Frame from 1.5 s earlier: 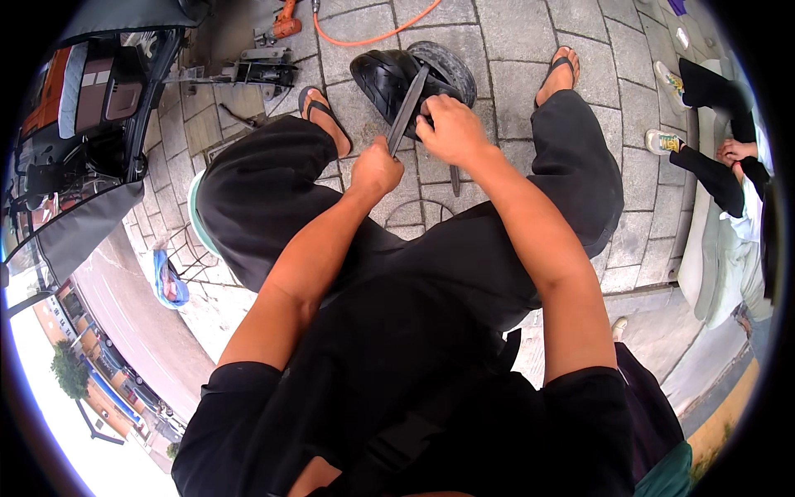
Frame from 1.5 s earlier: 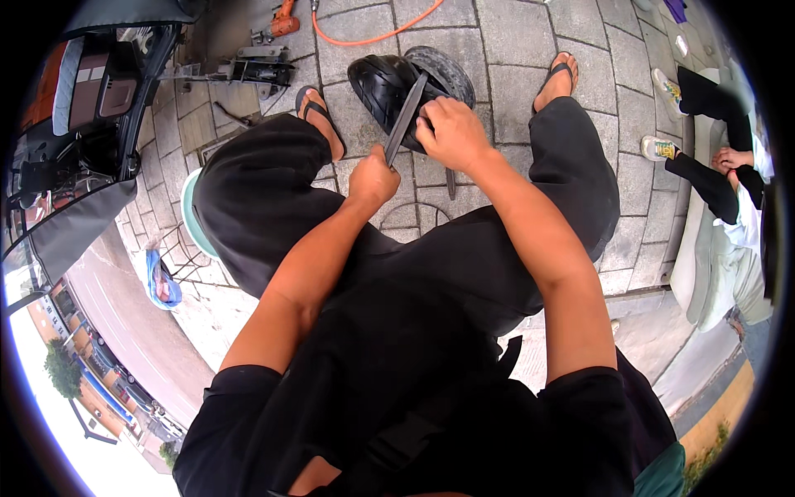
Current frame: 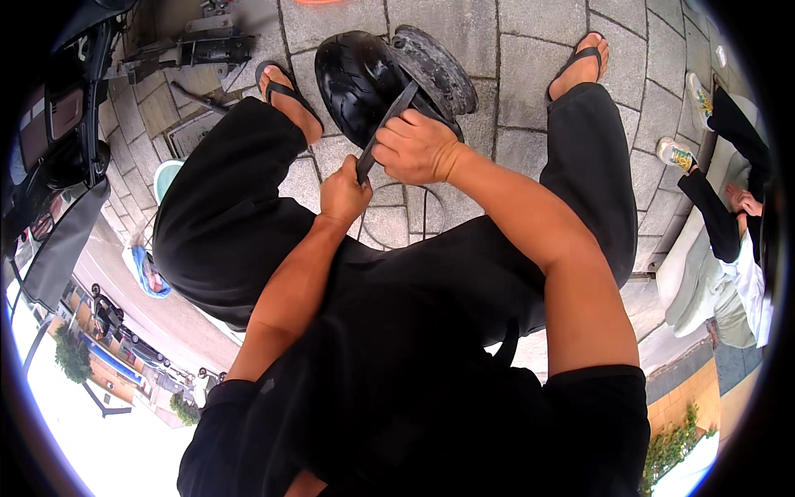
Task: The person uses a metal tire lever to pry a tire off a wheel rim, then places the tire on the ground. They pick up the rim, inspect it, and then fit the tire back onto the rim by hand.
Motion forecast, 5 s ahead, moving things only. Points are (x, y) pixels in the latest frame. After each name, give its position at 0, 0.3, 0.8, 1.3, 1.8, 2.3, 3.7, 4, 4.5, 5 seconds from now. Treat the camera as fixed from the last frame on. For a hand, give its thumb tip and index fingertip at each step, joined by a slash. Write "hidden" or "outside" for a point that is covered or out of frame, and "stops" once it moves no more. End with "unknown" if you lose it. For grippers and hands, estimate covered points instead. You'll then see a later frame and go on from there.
black rubber tire: (370, 93) (370, 90) (374, 106) (394, 99) (385, 126) (409, 124) (423, 82) (430, 74) (430, 70) (423, 79)
metal wheel rim: (435, 72) (433, 73) (432, 78) (443, 62) (400, 76) (414, 75) (438, 30) (434, 23) (430, 18) (425, 26)
long metal tire lever: (383, 134) (382, 124) (383, 125) (388, 119) (418, 150) (454, 203) (482, 98) (456, 110) (438, 100) (437, 107)
left hand: (363, 175)/(354, 165) (361, 167)/(355, 157) (361, 172)/(354, 160) (374, 165)/(370, 151) (457, 152)/(447, 166) (423, 149)/(410, 84) (462, 100)/(422, 15) (444, 96)/(422, 8) (409, 55)/(380, 16) (407, 75)/(376, 27)
right hand: (388, 157)/(389, 150) (383, 156)/(388, 151) (395, 144)/(391, 132) (374, 220)/(382, 212) (409, 242)/(417, 230) (463, 270)/(482, 217) (517, 155)/(517, 133) (464, 173)/(476, 144) (424, 174)/(445, 141) (425, 177)/(442, 149)

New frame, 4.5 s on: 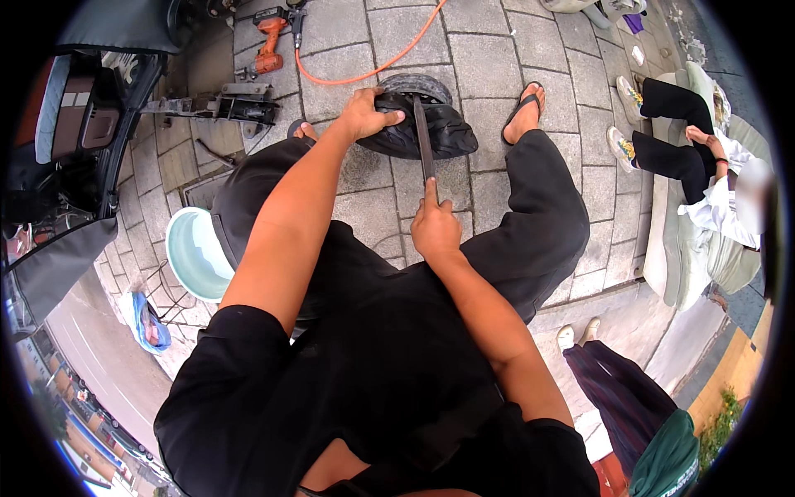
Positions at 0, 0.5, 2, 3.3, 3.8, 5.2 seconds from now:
black rubber tire: (416, 128) (412, 135) (423, 120) (411, 120) (416, 117) (417, 112)
metal wheel rim: (414, 89) (411, 96) (416, 78) (407, 79) (409, 74) (411, 70)
long metal tire lever: (425, 147) (424, 156) (434, 127) (442, 114) (426, 119) (435, 105)
left hand: (402, 116)/(378, 91) (401, 132)/(376, 99) (418, 122)/(389, 79) (414, 112)/(380, 82) (414, 122)/(385, 82) (420, 104)/(385, 72)
right hand: (421, 204)/(433, 178) (421, 215)/(431, 189) (433, 173)/(439, 149) (458, 149)/(458, 125) (428, 177)/(436, 149) (450, 157)/(452, 130)

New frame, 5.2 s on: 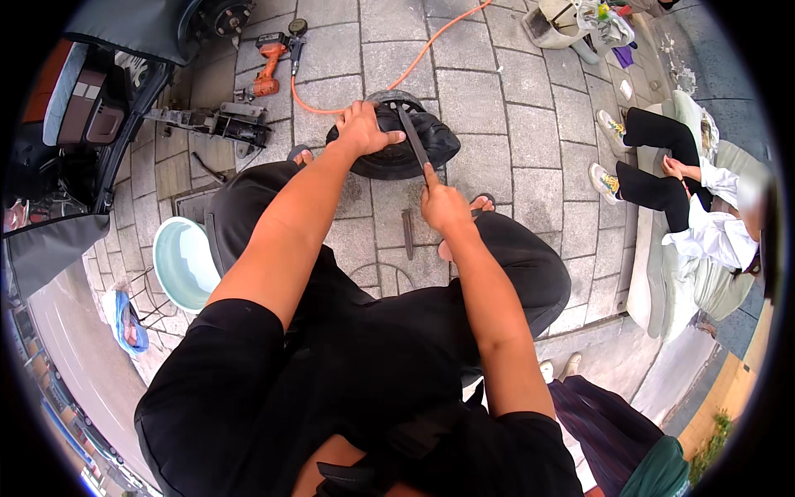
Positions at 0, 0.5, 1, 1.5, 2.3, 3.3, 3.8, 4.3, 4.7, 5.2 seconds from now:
black rubber tire: (397, 147) (396, 143) (391, 140) (402, 156) (392, 159) (401, 166) (403, 153) (393, 154) (399, 164) (397, 163)
metal wheel rim: (395, 106) (389, 104) (388, 101) (389, 119) (376, 124) (385, 127) (385, 116) (380, 115) (383, 129) (382, 127)
long metal tire lever: (415, 140) (407, 138) (397, 143) (437, 161) (425, 147) (421, 169) (419, 153) (409, 157) (442, 163) (430, 147)
left hand: (400, 139)/(371, 107) (394, 131)/(368, 100) (388, 139)/(369, 105) (407, 159)/(372, 125) (406, 169)/(370, 136) (405, 187)/(378, 149) (401, 161)/(374, 131) (394, 169)/(373, 137) (407, 179)/(380, 145) (414, 175)/(386, 142)
right hand: (427, 192)/(430, 165) (414, 187)/(419, 162) (397, 198)/(404, 174) (459, 204)/(456, 178) (456, 175)/(444, 167) (423, 220)/(433, 191) (429, 203)/(433, 176) (407, 208)/(417, 183) (462, 196)/(456, 175) (456, 176)/(458, 179)

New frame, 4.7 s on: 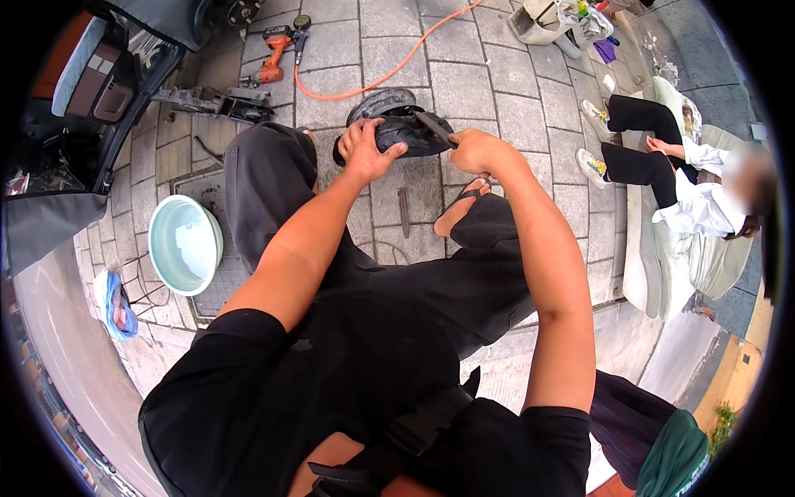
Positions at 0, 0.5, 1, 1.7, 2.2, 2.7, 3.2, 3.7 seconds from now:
long metal tire lever: (437, 129) (426, 115) (429, 133) (446, 133) (423, 137) (440, 140) (439, 132) (433, 126)
left hand: (405, 150)/(380, 120) (411, 146)/(385, 117) (418, 146)/(399, 118) (417, 164)/(393, 127) (408, 156)/(393, 119) (408, 169)/(388, 133) (402, 165)/(384, 129) (407, 162)/(389, 128)
right hand: (457, 156)/(451, 142) (451, 140)/(452, 145) (437, 176)/(441, 155) (464, 160)/(458, 145) (421, 186)/(429, 163) (454, 170)/(454, 150) (466, 157)/(455, 146) (451, 145)/(452, 141)

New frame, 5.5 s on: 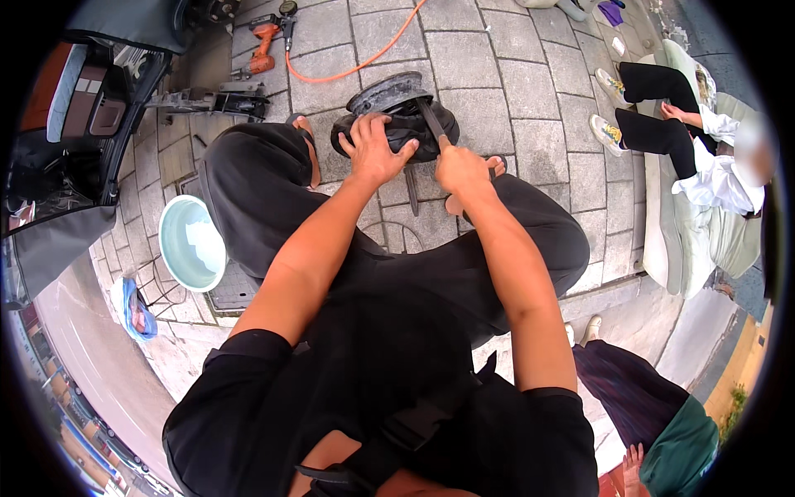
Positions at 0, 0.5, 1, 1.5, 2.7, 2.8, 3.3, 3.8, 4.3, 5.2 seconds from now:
black rubber tire: (400, 133) (384, 156) (386, 141) (379, 151) (375, 140) (372, 137) (373, 133) (379, 130) (384, 130) (386, 138)
metal wheel rim: (388, 93) (362, 114) (358, 106) (358, 114) (358, 98) (352, 97) (352, 92) (358, 91) (365, 90) (362, 97)
long metal tire lever: (435, 127) (404, 145) (404, 156) (455, 151) (427, 137) (425, 137) hidden hidden hidden (464, 109)
left hand: (415, 148)/(384, 119) (387, 122)/(359, 96) (386, 104)/(360, 82) (367, 130)/(348, 98) (353, 111)/(344, 81) (347, 111)/(335, 82) (344, 104)/(332, 79) (356, 102)/(340, 77) (369, 102)/(351, 76) (369, 110)/(350, 83)
right hand: (445, 164)/(446, 143) (422, 187)/(423, 159) (426, 219)/(438, 183) (447, 181)/(463, 171) (430, 99)/(430, 111) (436, 124)/(433, 137) (371, 161)/(373, 176) (379, 186)/(385, 198) (385, 209)/(395, 219) (489, 154)/(494, 143)

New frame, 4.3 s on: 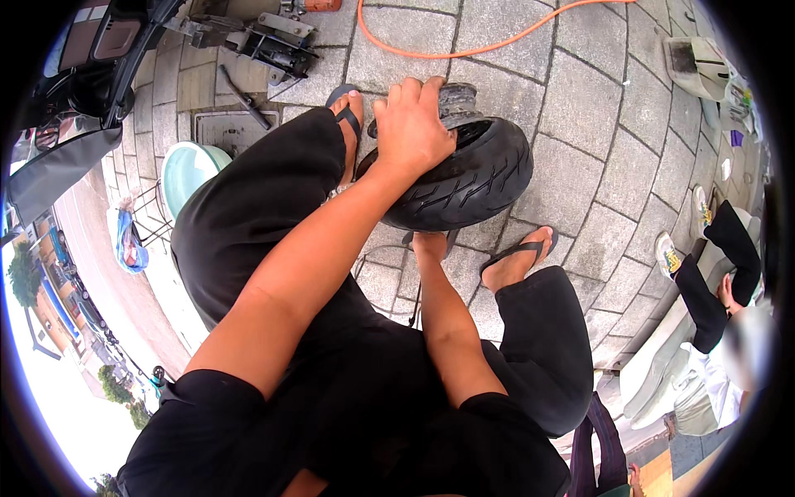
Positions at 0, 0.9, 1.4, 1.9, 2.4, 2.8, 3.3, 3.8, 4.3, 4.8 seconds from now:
metal wheel rim: (450, 109) (442, 115) (440, 110) (442, 108) (396, 88) (381, 72) (365, 62) (351, 134) (351, 142) (417, 123)
long metal tire lever: hidden (562, 228) (510, 207) (496, 174) (488, 145) (532, 154) (517, 208) (531, 209) (556, 219) (533, 263)
left hand: (449, 128)/(438, 81) (444, 136)/(433, 90) (443, 128)/(435, 84) (441, 120)/(435, 78) (388, 82)/(365, 53) (374, 57)/(335, 31) (322, 43)/outside (353, 44)/outside (388, 34)/outside (424, 72)/outside
right hand: (418, 221)/(424, 231) (554, 300)/(567, 276) (546, 266)/(551, 236) (520, 229)/(529, 214) (468, 225)/(495, 197) (498, 201)/(530, 175) (493, 222)/(484, 230) (514, 219)/(506, 225) (534, 241)/(540, 238) (523, 282)/(522, 278)

